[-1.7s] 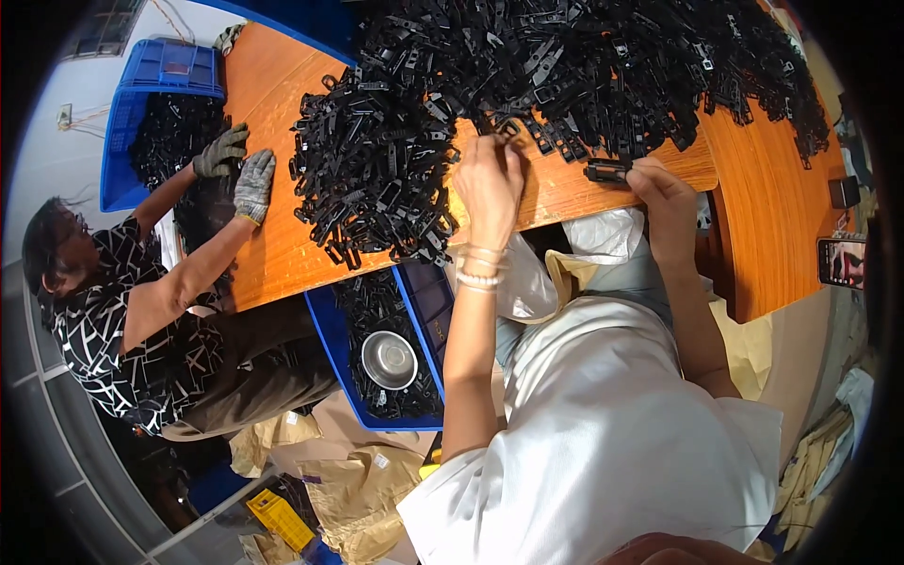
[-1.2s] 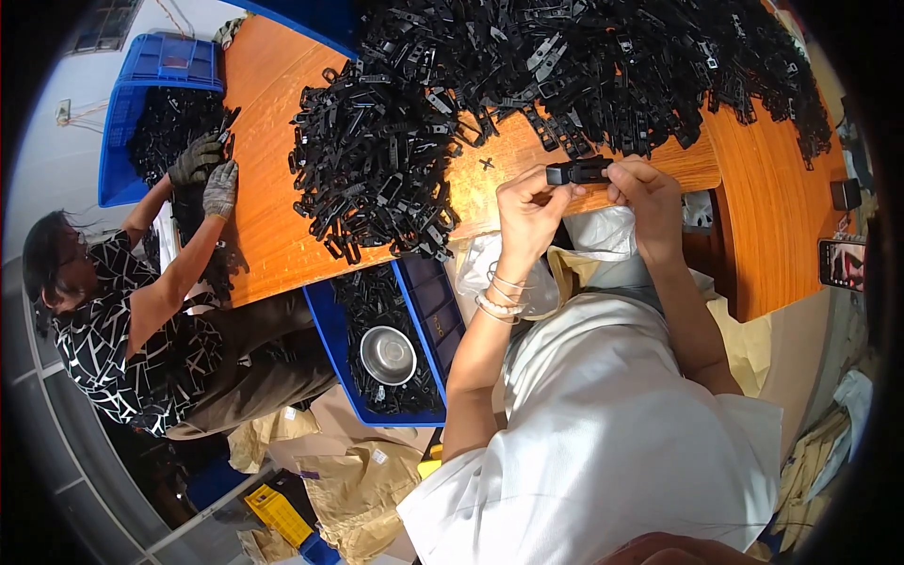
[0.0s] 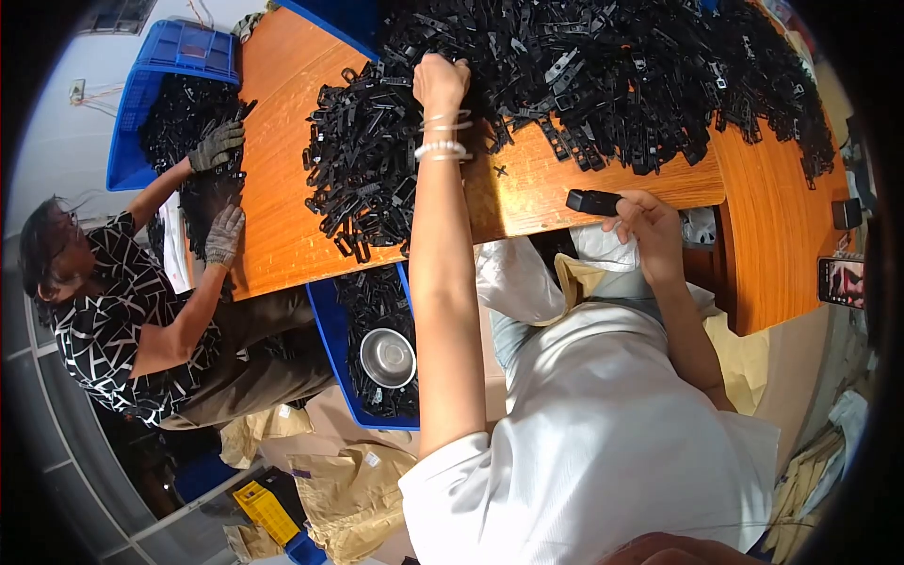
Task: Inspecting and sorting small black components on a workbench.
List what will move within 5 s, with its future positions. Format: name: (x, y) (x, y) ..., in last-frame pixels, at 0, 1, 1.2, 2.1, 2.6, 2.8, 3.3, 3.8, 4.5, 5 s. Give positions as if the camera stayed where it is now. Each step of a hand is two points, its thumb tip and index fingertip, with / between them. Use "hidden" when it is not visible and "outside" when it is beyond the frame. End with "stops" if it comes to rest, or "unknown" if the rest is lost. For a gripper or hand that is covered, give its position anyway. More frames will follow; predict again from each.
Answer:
black plastic clip assembly: (595, 202) (567, 183) (557, 183) (568, 216) hidden hidden hidden hidden hidden hidden
black plastic clip assembly: hidden hidden hidden hidden hidden hidden (579, 184) (592, 202) (632, 182) (638, 171)
left hand: (460, 61)/(447, 65) (524, 196)/(546, 152) (542, 199)/(544, 152) (538, 201)/(532, 178) (464, 154)/(463, 145) (474, 154)/(469, 143) (568, 169)/(581, 156) (576, 186)/(601, 181) (564, 135)/(564, 132) (567, 110)/(560, 105)
right hand: (620, 202)/(611, 199) (592, 184)/(588, 165) (585, 190)/(581, 162) (590, 215)/(583, 203) (697, 143)/(699, 141) (714, 114)/(723, 117) (679, 162)/(675, 151) (621, 183)/(615, 165) (643, 199)/(646, 186) (655, 182)/(652, 173)

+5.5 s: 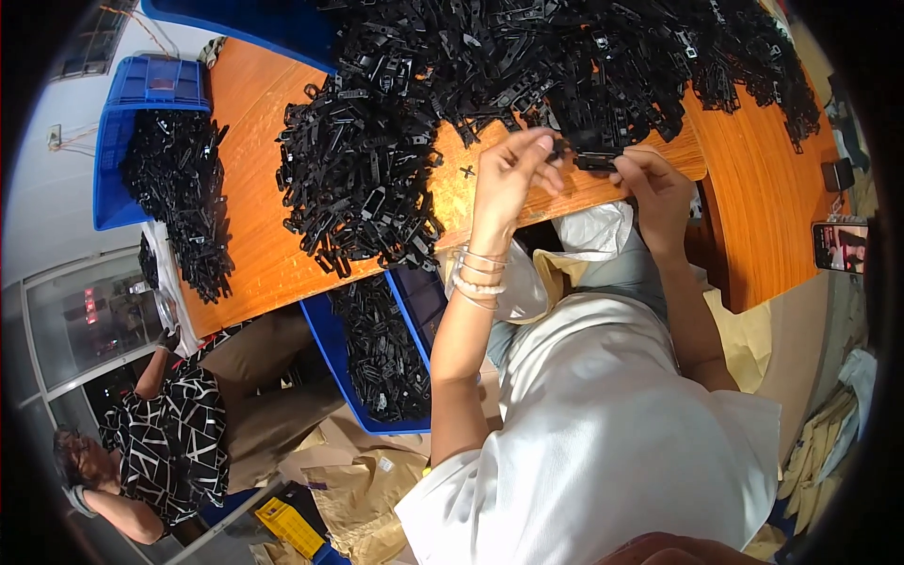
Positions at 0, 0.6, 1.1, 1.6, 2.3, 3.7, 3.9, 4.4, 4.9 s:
black plastic clip assembly: (597, 161) (582, 172) (618, 166) (594, 173) (591, 182) hidden hidden hidden hidden
left hand: (539, 134)/(547, 141) (599, 174)/(599, 176) (598, 81)/(610, 75) (590, 79)/(585, 77) (590, 193)/(590, 161) (536, 231)/(520, 201) (538, 257)/(529, 227) (311, 283)/(304, 266) (355, 274)/(345, 251)
right hand: (620, 163)/(615, 160) (610, 177)/(607, 163) (644, 173)/(636, 167) (615, 175)/(611, 166) (618, 190)/(614, 168) (543, 216)/(525, 221) (537, 214)/(520, 217) (653, 245)/(630, 253) (700, 282)/(694, 277)

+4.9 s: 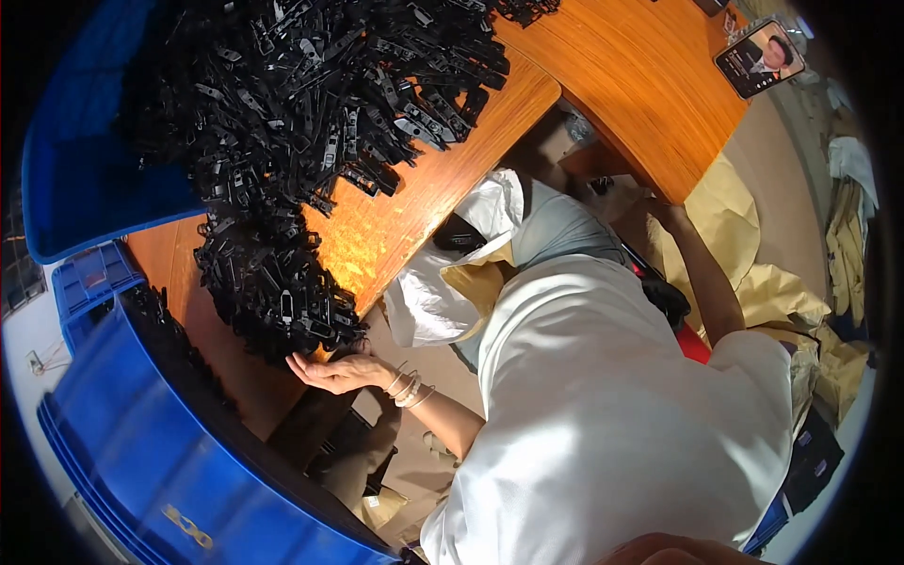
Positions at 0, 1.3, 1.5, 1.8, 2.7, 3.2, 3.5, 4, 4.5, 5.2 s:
heap of black plastic loops: (271, 280) (270, 284) (272, 279) (272, 267) (279, 262) (285, 246) (291, 213) (289, 238) (284, 263) (299, 252)
left hand: (303, 374)/(292, 357) (264, 346)/(251, 340) (271, 335)/(259, 334) (282, 318)/(268, 325) (233, 316)/(234, 312) (197, 267)/(188, 262) (213, 203)/(204, 192) (215, 238)/(211, 233) (258, 342)/(253, 335) (238, 303)/(238, 298)
right hand: (653, 185)/(645, 184) (358, 342)/(335, 348) (365, 338)/(336, 345) (373, 318)/(345, 323) (383, 300)/(353, 296) (387, 291)/(358, 287) (395, 285)/(370, 284) (387, 295)/(362, 288) stops

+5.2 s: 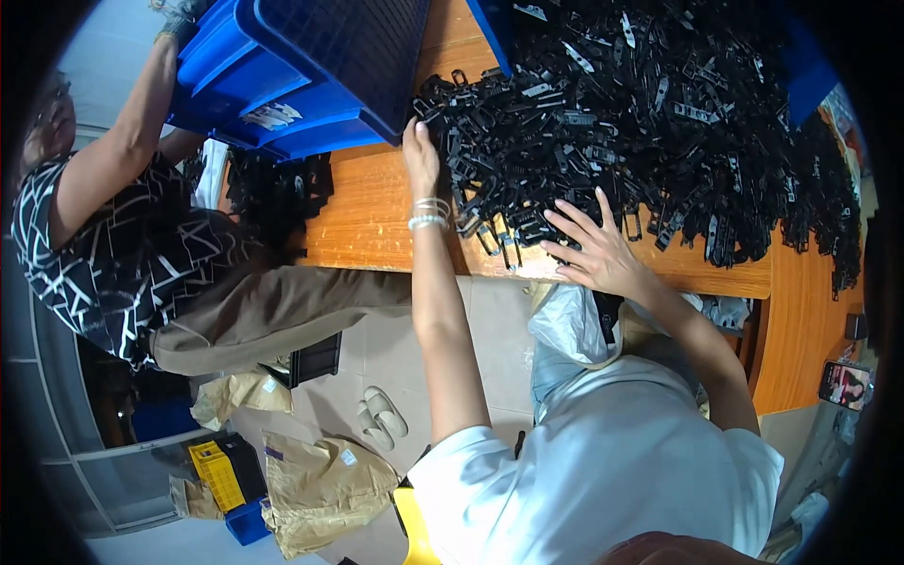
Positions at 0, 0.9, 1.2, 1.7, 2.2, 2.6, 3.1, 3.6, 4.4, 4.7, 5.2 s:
heap of black plastic loops: (501, 160) (513, 164) (512, 165) (519, 177) stops
left hand: (422, 123)/(417, 120) (428, 142)/(433, 129) (422, 144)/(427, 119) (410, 184)/(409, 167) (402, 204)/(396, 202) (489, 218)/(488, 218) (650, 337)/(648, 331) (647, 340)/(648, 329) (615, 252)/(615, 246) (605, 221)/(610, 212) (604, 220)/(608, 213)
right hand: (565, 270)/(551, 246) (558, 269)/(549, 241) (556, 271)/(550, 242) (555, 268)/(547, 234) (606, 246)/(596, 206) (632, 274)/(596, 285) (702, 412)/(696, 413) (704, 422)/(700, 421) (642, 260)/(641, 249) (645, 278)/(645, 268) (705, 272)/(705, 265)

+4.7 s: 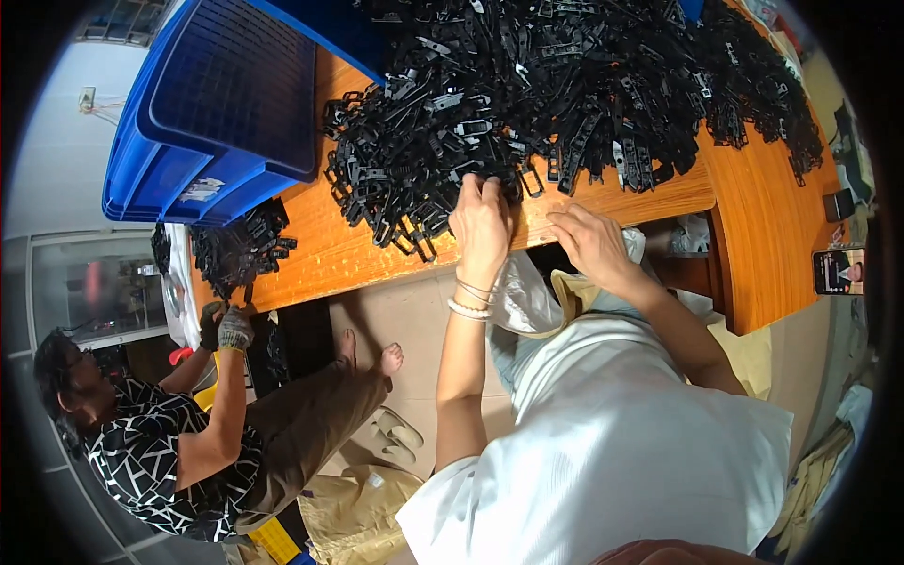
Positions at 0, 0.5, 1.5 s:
left hand: (494, 191)/(496, 180) (492, 190)/(494, 182) (588, 219)/(580, 192)
right hand: (558, 228)/(556, 218) (621, 198)/(619, 190) (659, 154)/(656, 146)

